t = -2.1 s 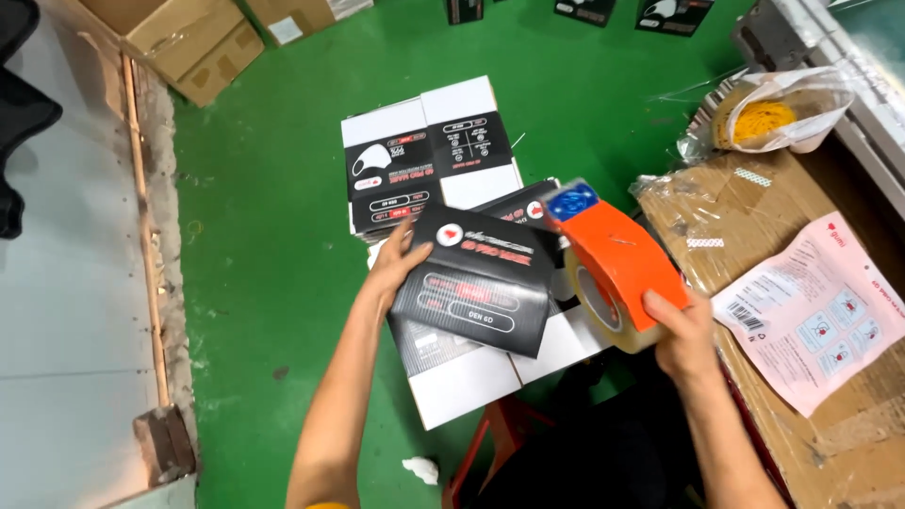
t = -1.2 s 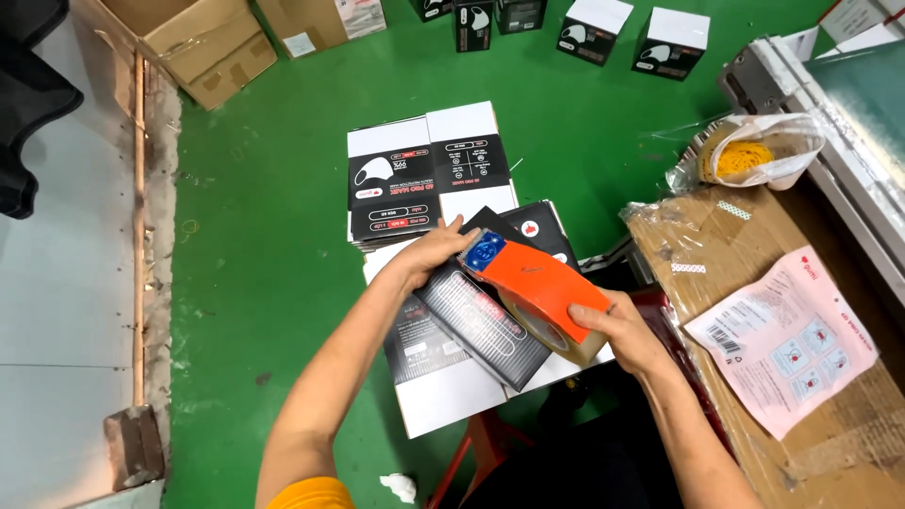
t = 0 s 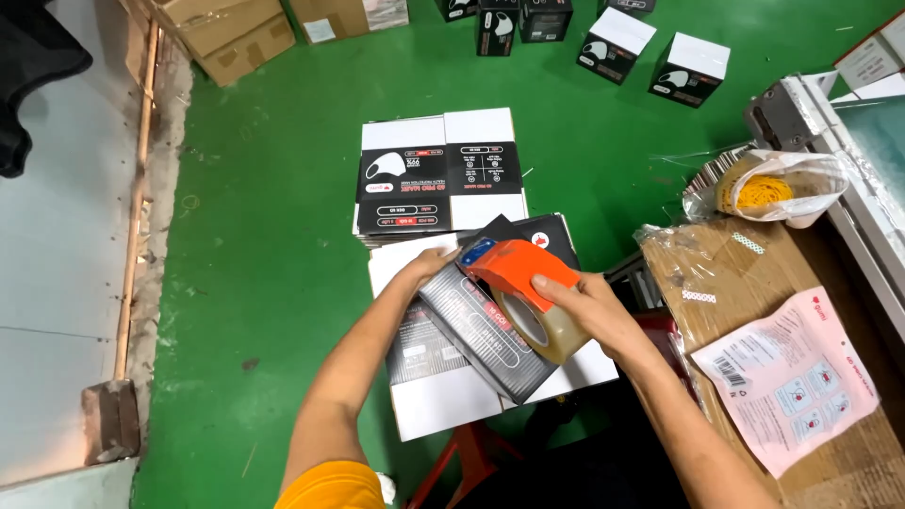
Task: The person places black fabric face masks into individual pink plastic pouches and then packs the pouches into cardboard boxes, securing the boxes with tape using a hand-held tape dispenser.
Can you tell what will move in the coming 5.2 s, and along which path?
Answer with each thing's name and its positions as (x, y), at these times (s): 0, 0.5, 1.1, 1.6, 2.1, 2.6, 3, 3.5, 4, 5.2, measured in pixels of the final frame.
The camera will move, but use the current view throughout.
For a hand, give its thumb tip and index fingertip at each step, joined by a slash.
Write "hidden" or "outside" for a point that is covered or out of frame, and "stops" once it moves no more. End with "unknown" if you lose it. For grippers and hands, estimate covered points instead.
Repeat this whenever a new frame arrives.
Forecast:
orange tape dispenser: (526, 290) (513, 267) (639, 437) (601, 384) (658, 455) (792, 388) (793, 370) (801, 372) stops
black printed mask box: (488, 314) (483, 295) (499, 282) (442, 261) (514, 95) (534, 73) stops
black mask box with white flaps: (450, 365) (450, 365) (450, 365) (450, 365) (450, 365) (450, 365) (490, 300) (503, 296) (497, 294) (530, 269)
left hand: (463, 251)/(461, 261) (452, 270)/(445, 243) (478, 259)/(457, 223) (479, 327)/(498, 269) (540, 164)/(578, 109) (536, 393)/(533, 320) (490, 388)/(503, 332) (490, 273)/(480, 270) (472, 292)/(483, 267) (453, 304)/(442, 185)
right hand: (538, 282)/(533, 291) (520, 255)/(522, 264) (661, 456)/(672, 436) (619, 414)/(631, 379) (675, 501)/(712, 463) (746, 429)/(808, 403) (739, 421)/(853, 398) (624, 283)/(678, 227) (554, 188)/(607, 158) (530, 253)/(536, 208)

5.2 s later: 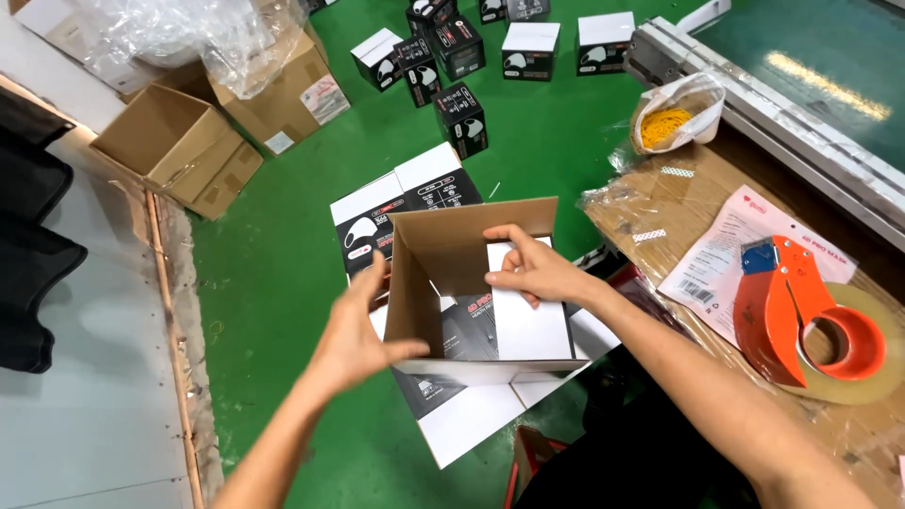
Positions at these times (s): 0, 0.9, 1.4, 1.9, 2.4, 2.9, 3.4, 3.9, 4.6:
orange tape dispenser: (806, 322) (806, 322) (806, 322) (801, 307) (567, 273) (478, 267) (474, 264) (473, 274) (467, 280)
black mask box with white flaps: (478, 294) (472, 303) (486, 295) (487, 299) (481, 307) (477, 318) (470, 319) (475, 316) (470, 322)
left hand: (423, 347)/(378, 245) (461, 302)/(399, 253) (438, 281)/(397, 248) (439, 279)/(381, 246) (438, 279)/(402, 245) (378, 260)/(404, 260) (394, 256)/(407, 253) (385, 289)/(403, 296) (390, 324)/(392, 308)
right hand: (489, 279)/(488, 237) (498, 225)/(504, 171) (650, 286)/(666, 258) (742, 348)/(802, 335) (622, 273)/(600, 269) (502, 248)/(499, 254) (494, 245)/(492, 253) (453, 255)/(496, 265) (443, 269)/(482, 254)

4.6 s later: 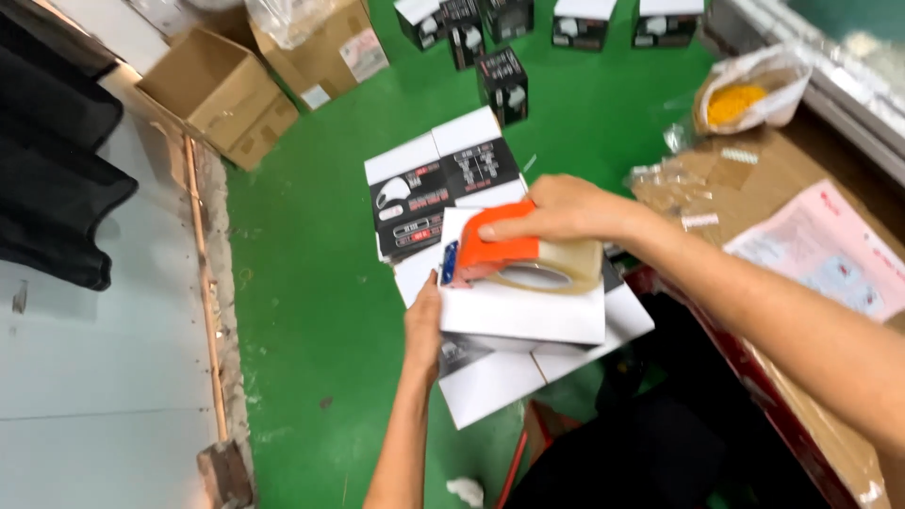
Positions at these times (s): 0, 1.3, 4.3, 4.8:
orange tape dispenser: (518, 250) (610, 276) hidden hidden
black mask box with white flaps: (520, 294) (492, 264) (576, 236) hidden
left hand: (431, 287)/(433, 271) (472, 341)/(465, 268) unknown
right hand: (495, 236)/(535, 225) (599, 289)/(628, 276) (592, 260)/(613, 238) outside

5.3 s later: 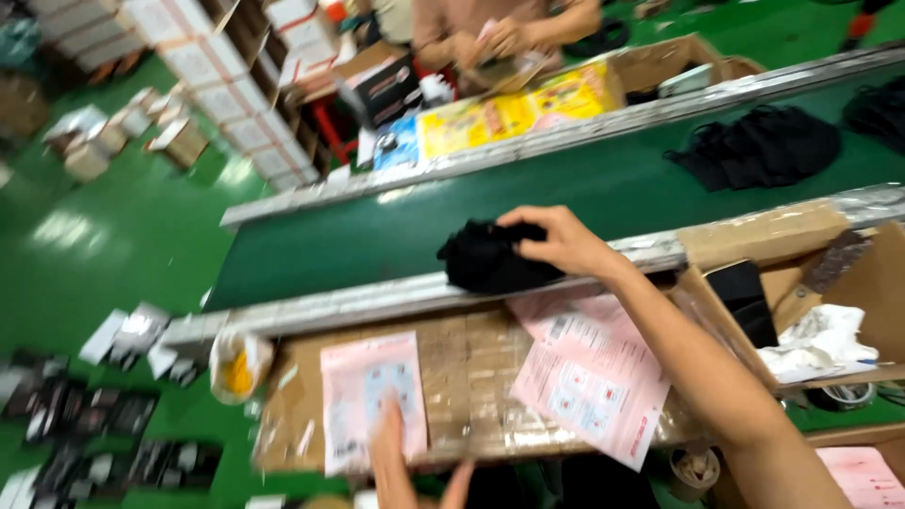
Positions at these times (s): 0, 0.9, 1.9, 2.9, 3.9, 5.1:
stack of black face masks: (495, 256) (488, 398) (701, 347) (494, 388) (713, 390) hidden
pink plastic pouch: (587, 399) (587, 399) (587, 399) (587, 399) (562, 417) (503, 364)
right hand: (521, 248)/(504, 226) (489, 431)/(473, 403) (528, 380)/(516, 353) (487, 442)/(469, 366) (660, 440)/(670, 416) unknown

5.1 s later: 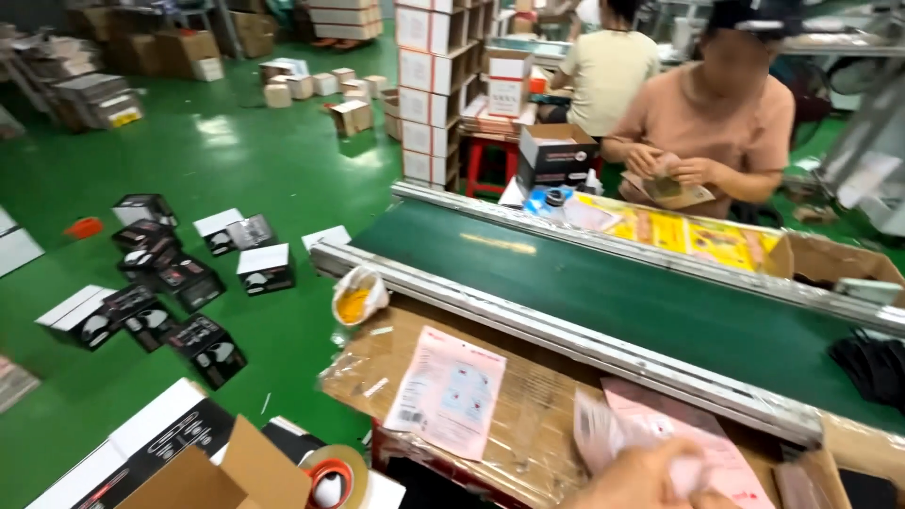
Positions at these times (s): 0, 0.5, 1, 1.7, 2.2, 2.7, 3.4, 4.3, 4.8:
pink plastic pouch: (636, 445) (581, 448) (580, 503) (513, 424) (526, 428) stops
stack of black face masks: (870, 368) (870, 368) (870, 368) (870, 368) outside (702, 465) outside (632, 487) outside
left hand: (670, 485)/(682, 449) (595, 447)/(594, 435) (603, 472)/(590, 469) (462, 379)/(455, 382) (519, 418)/(517, 377) (649, 501)/(632, 410) outside/(611, 458) outside/(599, 481) outside

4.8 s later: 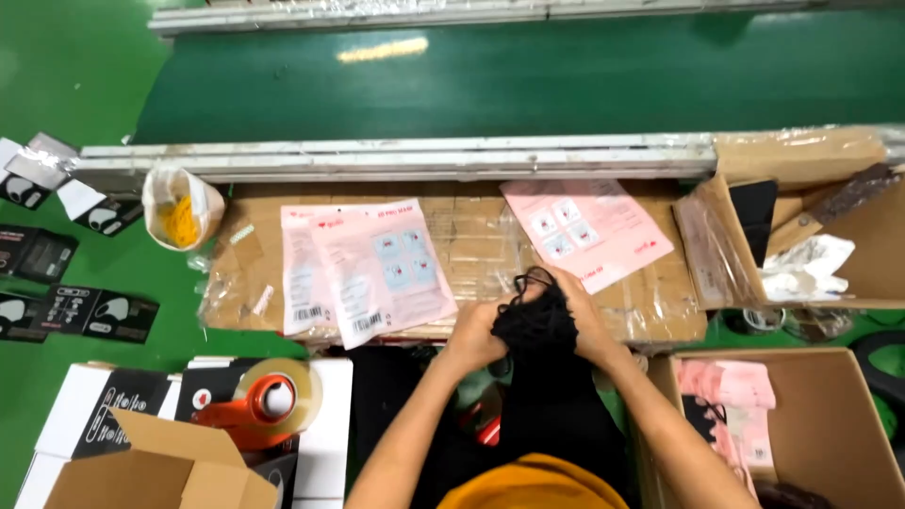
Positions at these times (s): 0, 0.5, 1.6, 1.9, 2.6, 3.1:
stack of black face masks: (536, 320) (738, 295) (649, 248) (672, 291) hidden hidden
pink plastic pouch: (587, 230) (596, 222) (592, 253) (609, 260) (585, 286) (543, 248)
left hand: (519, 327)/(535, 290) (656, 250)/(649, 242) (636, 242)/(619, 186) (622, 280)/(592, 194) (615, 277)/(608, 266) (471, 209)/(486, 221)
right hand: (533, 306)/(531, 266) (696, 309)/(714, 288) (650, 272)/(648, 246) (659, 298)/(648, 275) (624, 274)/(625, 264) (564, 289)/(597, 199)

